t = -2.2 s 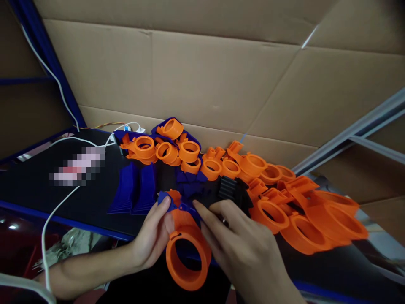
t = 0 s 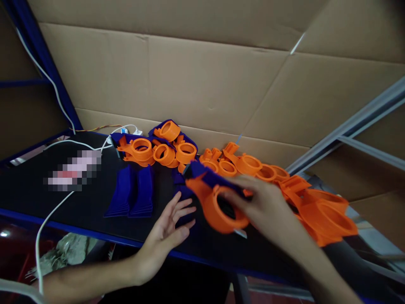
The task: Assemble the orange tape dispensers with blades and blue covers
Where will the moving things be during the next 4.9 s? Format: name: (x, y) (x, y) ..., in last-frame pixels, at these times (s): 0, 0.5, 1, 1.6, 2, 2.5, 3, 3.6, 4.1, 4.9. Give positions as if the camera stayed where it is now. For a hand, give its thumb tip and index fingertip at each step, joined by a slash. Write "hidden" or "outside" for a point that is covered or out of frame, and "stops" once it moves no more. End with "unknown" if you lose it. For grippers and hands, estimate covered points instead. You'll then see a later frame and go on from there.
orange tape dispenser: (218, 203) (205, 151) (211, 150) stops
orange tape dispenser: (209, 163) (209, 163) (207, 169) (222, 147) (233, 145) (190, 224) (175, 243) (174, 251) (174, 255) (182, 265)
blue plastic cover: (212, 176) (199, 141) (204, 143) hidden hidden hidden hidden hidden hidden hidden
serrated metal blade: hidden hidden hidden hidden hidden hidden hidden hidden (222, 219) (202, 212)
left hand: (186, 228)/(184, 193) (194, 240)/(204, 228) (195, 237)/(205, 234) (197, 238)/(206, 234) (197, 236)/(206, 233) (175, 207)/(199, 206) (168, 200)/(186, 212) (177, 205)/(186, 203) (181, 208)/(188, 204) (193, 224)/(195, 214)
right hand: (222, 185)/(216, 175) (204, 143)/(211, 135) (210, 175)/(210, 173) (231, 135)/(222, 138) (235, 126)/(245, 139) (184, 249)/(192, 252) (221, 218)/(216, 213) (226, 221)/(221, 221) (226, 220)/(222, 220) (200, 212)/(192, 205)

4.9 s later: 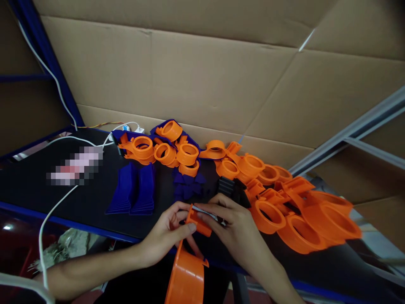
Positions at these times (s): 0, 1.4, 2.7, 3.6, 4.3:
orange tape dispenser: (187, 266) (194, 262) (169, 261) stops
serrated metal blade: (204, 211) (186, 200) (183, 199) stops
small black plastic insert: hidden (196, 206) (182, 206) stops
left hand: (195, 223)/(197, 213) (189, 211)/(189, 201) (178, 205)/(184, 198) (180, 206)/(187, 204) (179, 203)/(187, 202)
right hand: (202, 211)/(194, 204) (207, 212)/(195, 197) (206, 197)/(197, 189) (213, 198)/(208, 191) (208, 213)/(197, 191)

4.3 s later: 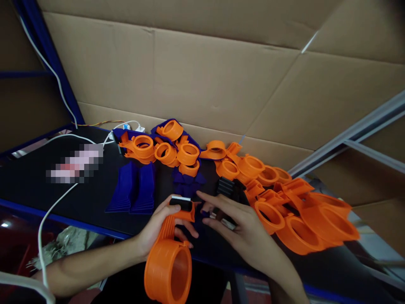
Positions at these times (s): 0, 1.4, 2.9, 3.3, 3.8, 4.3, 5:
orange tape dispenser: (169, 260) (174, 262) (198, 272) (195, 269) (205, 261) (173, 268) (171, 265)
blue plastic cover: hidden hidden hidden hidden hidden (146, 185) (152, 167)
serrated metal blade: (182, 198) (181, 199) (194, 210) (187, 206) (186, 211) (184, 216) (183, 210)
small black plastic insert: (182, 204) (181, 205) (195, 218) (189, 214) hidden hidden hidden
small blue side cap: hidden hidden hidden hidden hidden (187, 186) (171, 224)
left hand: (180, 203)/(188, 201) (187, 213)/(184, 204) (184, 218)/(199, 199) (183, 220)/(191, 205) (172, 196)/(194, 198) (169, 213)/(201, 229) (172, 215)/(192, 217)
right hand: (209, 213)/(198, 191) (197, 219)/(194, 196) (212, 230)/(209, 202) (214, 300)/(205, 244) (216, 250)/(209, 236) (185, 180)/(186, 196) (163, 170)/(167, 178)

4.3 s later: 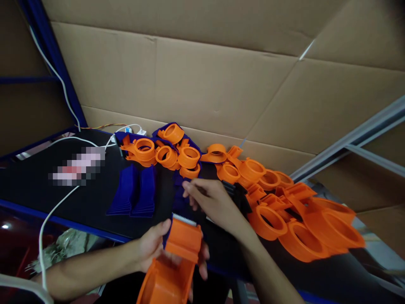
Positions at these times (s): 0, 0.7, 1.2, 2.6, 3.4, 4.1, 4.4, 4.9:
orange tape dispenser: (172, 272) (171, 269) (186, 261) (191, 259) (191, 255) (195, 248) (228, 213) (212, 170)
blue plastic cover: (147, 187) (153, 169) (198, 218) (203, 228) (210, 264) (204, 237) (222, 183) (212, 156)
serrated metal blade: (184, 220) (183, 214) hidden hidden (174, 241) (164, 213) hidden hidden
small blue side cap: (187, 189) (171, 227) (172, 206) (173, 214) (171, 222) (170, 232) hidden hidden
left hand: (169, 216)/(201, 233) (172, 218)/(192, 220) (171, 199)/(201, 214) (188, 222)/(182, 195) (196, 298)/(199, 222) (186, 239)/(182, 198) (191, 228)/(189, 192) (195, 236)/(206, 225)
right hand: (185, 183)/(187, 199) (163, 172)/(168, 180) (229, 252)/(211, 231) (226, 270)/(219, 244) (212, 240)/(213, 246) (207, 266)/(208, 225) (233, 196)/(226, 187) (214, 162)/(218, 162)

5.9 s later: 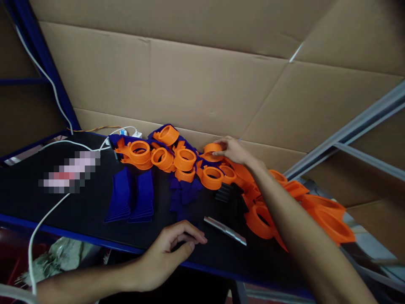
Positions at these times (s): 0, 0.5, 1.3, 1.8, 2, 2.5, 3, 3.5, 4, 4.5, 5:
orange tape dispenser: (213, 152) (219, 145) (212, 161) (204, 157) stops
orange tape dispenser: (211, 177) (211, 177) (207, 176) (204, 172) stops
orange tape dispenser: (227, 173) (227, 173) (227, 173) (227, 173) (227, 173) (224, 170) (235, 150) (180, 248) (157, 259) (162, 266) (165, 267)
blue plastic cover: hidden (213, 150) (213, 151) (202, 144) stops
left hand: (196, 240)/(204, 241) (197, 239)/(204, 241) (197, 243)/(205, 245) (197, 242)/(205, 245) (197, 242)/(205, 245) (196, 241)/(203, 245) (195, 239)/(203, 240) (172, 205)/(181, 197) (163, 202)/(176, 210) (165, 205)/(175, 202) (172, 210)/(180, 205)
right hand: (212, 150)/(214, 144) (218, 150)/(224, 138) (217, 176)/(209, 172) (210, 168)/(198, 157) (227, 158)/(216, 152) (224, 172)/(228, 174) (239, 152)/(239, 156) (200, 278)/(196, 273) (199, 207)/(192, 200) (221, 227)/(211, 221) (224, 211)/(222, 213)

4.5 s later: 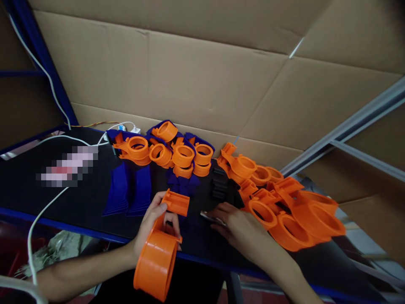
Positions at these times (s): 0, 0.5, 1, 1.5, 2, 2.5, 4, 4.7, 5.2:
orange tape dispenser: (158, 256) (161, 257) (172, 263) (175, 265) (171, 263) (166, 258) (178, 262) (172, 261) (172, 261)
serrated metal blade: hidden (217, 205) (201, 203) (197, 209) (198, 201) (191, 203) stops
left hand: (163, 200)/(173, 196) (170, 204)/(177, 200) (182, 213)/(182, 203) (185, 221)/(183, 206) (181, 211)/(181, 203) (177, 206)/(181, 203) (186, 218)/(183, 206) (182, 209)/(184, 197) (182, 209)/(185, 198)
right hand: (217, 221)/(208, 216) (220, 206)/(218, 207) (203, 204)/(204, 208) (201, 212)/(206, 212) (194, 208)/(214, 205) (214, 221)/(221, 219) (199, 206)/(196, 207) (233, 186)/(238, 186) (231, 178)/(235, 177)

